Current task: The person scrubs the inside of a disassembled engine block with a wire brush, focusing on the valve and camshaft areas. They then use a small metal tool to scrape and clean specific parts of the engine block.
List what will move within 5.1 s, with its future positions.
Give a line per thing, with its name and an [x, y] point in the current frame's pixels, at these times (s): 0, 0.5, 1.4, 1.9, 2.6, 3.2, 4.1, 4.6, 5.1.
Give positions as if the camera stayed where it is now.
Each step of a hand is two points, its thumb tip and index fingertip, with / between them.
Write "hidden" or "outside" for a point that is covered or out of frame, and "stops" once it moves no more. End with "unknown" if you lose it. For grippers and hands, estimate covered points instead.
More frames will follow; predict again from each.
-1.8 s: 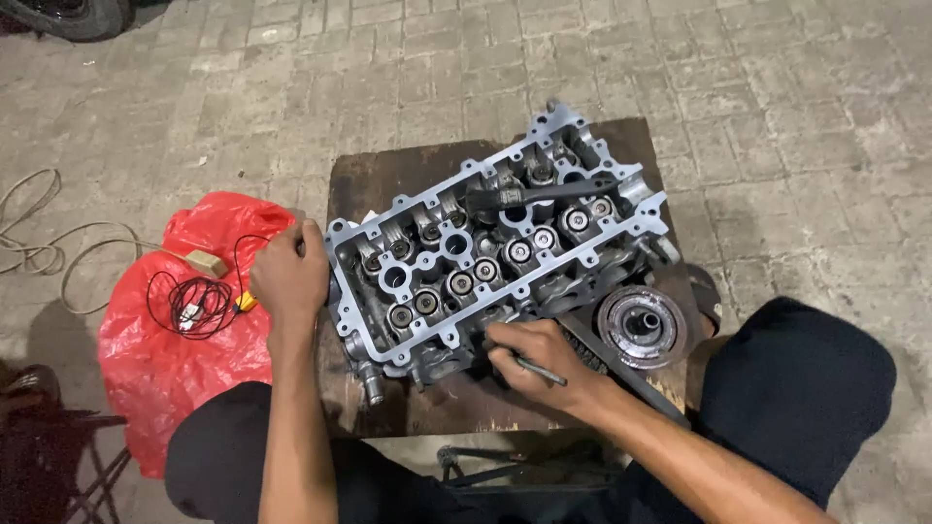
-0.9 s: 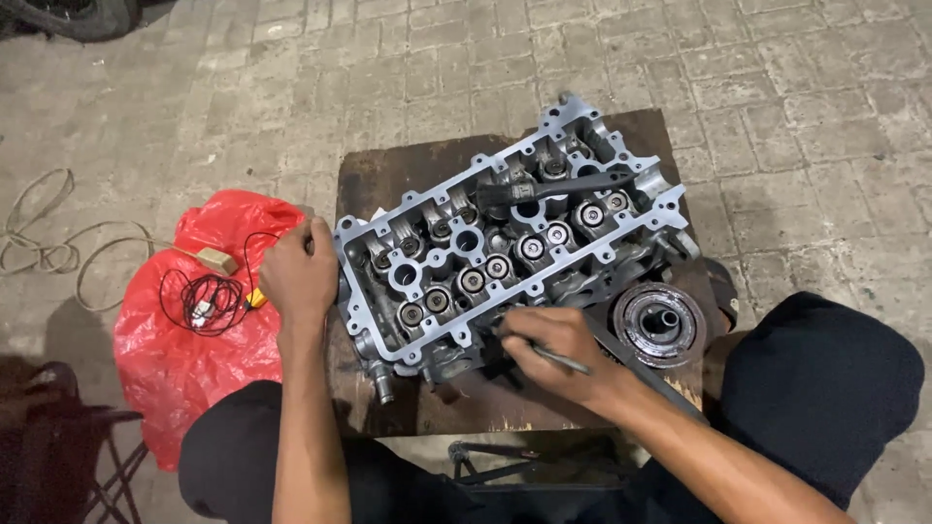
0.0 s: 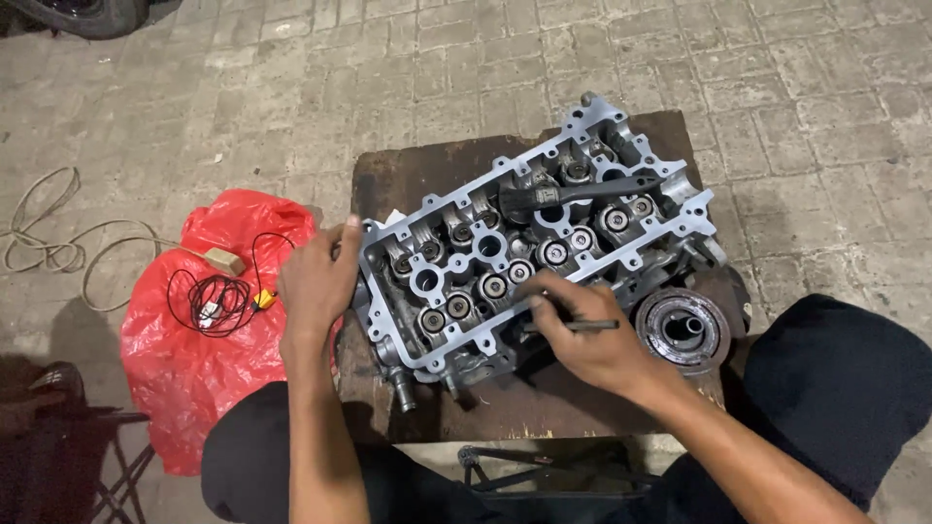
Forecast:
thin metal scraping tool: [571, 326] [598, 337] [553, 346] [575, 326] [568, 329] [605, 310] [566, 355] [561, 371] [552, 368]
right hand: [537, 304]/[512, 308] [580, 315]/[564, 332] [533, 337]/[536, 342] [557, 312]/[559, 330] [551, 316]/[556, 337] [606, 292]/[581, 312] [556, 336]/[549, 361] [548, 365]/[546, 380] [543, 355]/[544, 375]

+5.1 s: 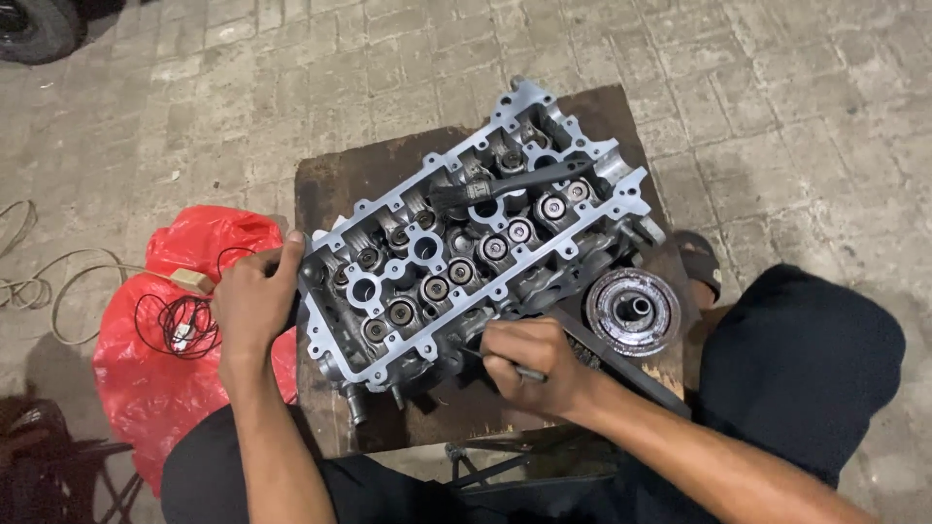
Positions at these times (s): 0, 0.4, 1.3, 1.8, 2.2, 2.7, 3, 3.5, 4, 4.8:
thin metal scraping tool: [502, 362] [505, 355] [507, 360] [515, 355] [512, 349] [506, 348] [510, 339] [515, 339] [519, 326] [505, 341]
right hand: [490, 351]/[496, 369] [491, 342]/[499, 365] [497, 342]/[494, 371] [504, 330]/[498, 362] [501, 328]/[501, 357] [493, 323]/[497, 359] [505, 320]/[495, 348] [510, 319]/[499, 347] [513, 310]/[497, 330] [499, 317]/[484, 343]

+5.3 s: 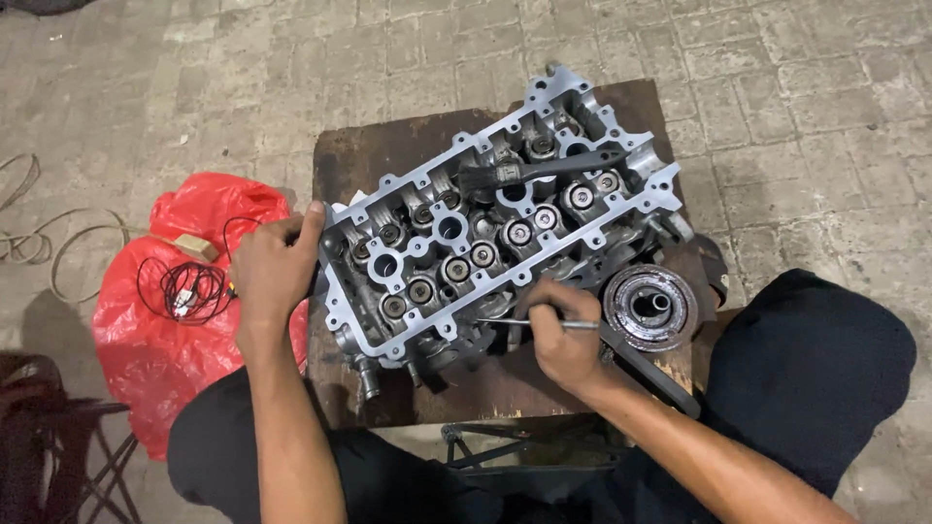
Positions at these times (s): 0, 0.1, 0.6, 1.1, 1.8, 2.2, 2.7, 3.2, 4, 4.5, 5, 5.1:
thin metal scraping tool: [536, 323] [536, 329] [536, 334] [526, 339] [535, 348] [530, 368] [522, 372] [520, 365] [518, 381] [541, 343] [519, 373] [521, 374]
left hand: [324, 206]/[318, 226] [324, 206]/[320, 228] [323, 203]/[318, 223] [322, 205]/[317, 226] [323, 210]/[316, 232] [322, 206]/[317, 227] [324, 206]/[320, 227] [314, 201]/[306, 263] [322, 205]/[314, 228] stops
right hand: [532, 304]/[517, 325] [531, 309]/[519, 336] [528, 308]/[520, 338] [512, 323]/[513, 348] [533, 330]/[520, 357] [512, 342]/[515, 374] [504, 354]/[519, 379] [506, 360]/[514, 369] [500, 366]/[518, 388] [532, 317]/[531, 348] [504, 357]/[502, 372] [504, 354]/[498, 368]

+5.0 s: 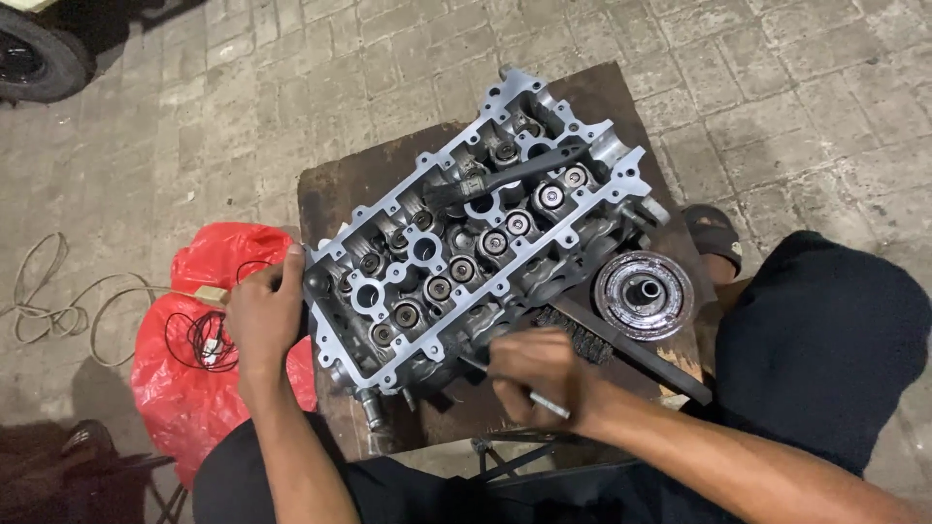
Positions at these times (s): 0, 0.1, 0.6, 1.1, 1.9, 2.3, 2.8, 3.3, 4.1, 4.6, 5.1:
thin metal scraping tool: [514, 387] [517, 387] [523, 389] [517, 385] [519, 380] [520, 369] [523, 379] [524, 384] [522, 352] [521, 344] [515, 379]
right hand: [496, 373]/[499, 388] [498, 369]/[495, 384] [504, 373]/[513, 395] [504, 365]/[502, 390] [501, 360]/[481, 373] [508, 348]/[506, 377] [506, 366]/[512, 390] [502, 362]/[513, 389] [511, 329]/[504, 360] [508, 330]/[500, 356] [504, 355]/[479, 372]

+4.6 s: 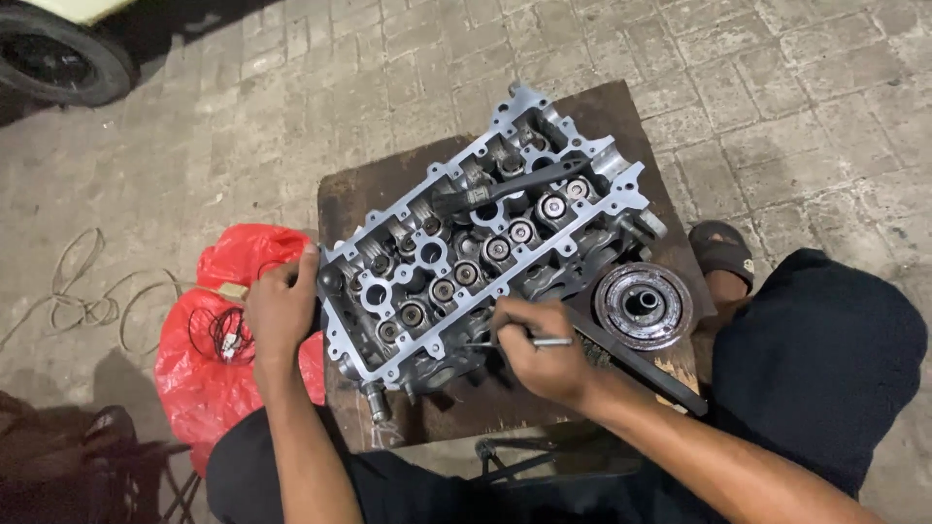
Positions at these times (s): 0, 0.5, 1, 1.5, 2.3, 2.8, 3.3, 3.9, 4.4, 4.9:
thin metal scraping tool: [518, 342] [513, 376] [512, 359] [498, 337] [494, 356] [491, 350] [502, 346] [493, 345] [501, 350] [552, 326]
right hand: [507, 329]/[498, 353] [502, 353]/[479, 369] [497, 336]/[483, 359] [494, 342]/[453, 334] [482, 349]/[449, 334] [477, 343]/[448, 330] [483, 342]/[450, 329] [477, 336]/[450, 326] [489, 340]/[459, 335] [527, 310]/[509, 323]

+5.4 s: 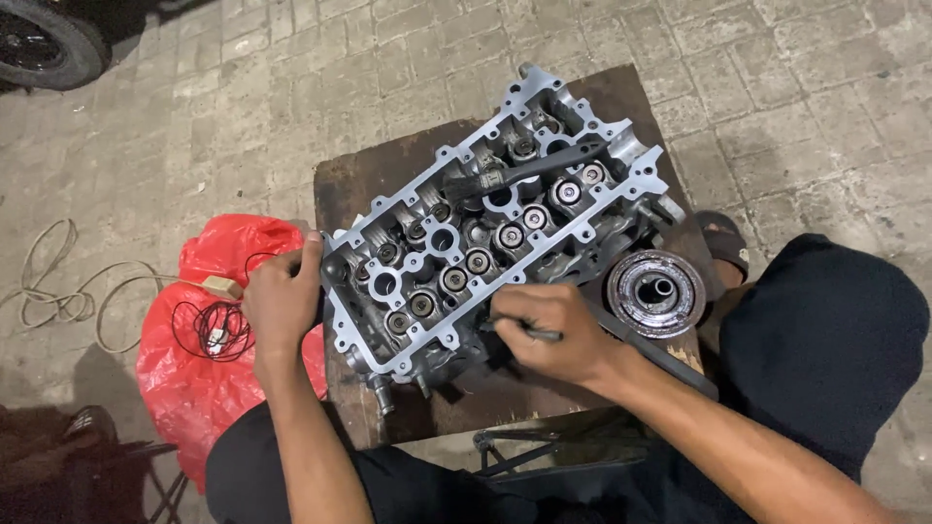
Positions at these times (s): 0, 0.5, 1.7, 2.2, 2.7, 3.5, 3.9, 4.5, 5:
thin metal scraping tool: [521, 329] [538, 302] [540, 301] [502, 374] [533, 336] [521, 365] [519, 345] [529, 315] [528, 309]
right hand: [506, 316]/[497, 331] [521, 290]/[519, 317] [523, 289]/[514, 312] [484, 354]/[476, 364] [503, 310]/[510, 339] [485, 349]/[499, 360] [491, 337]/[492, 346] [509, 300]/[504, 328] [505, 295]/[497, 324]

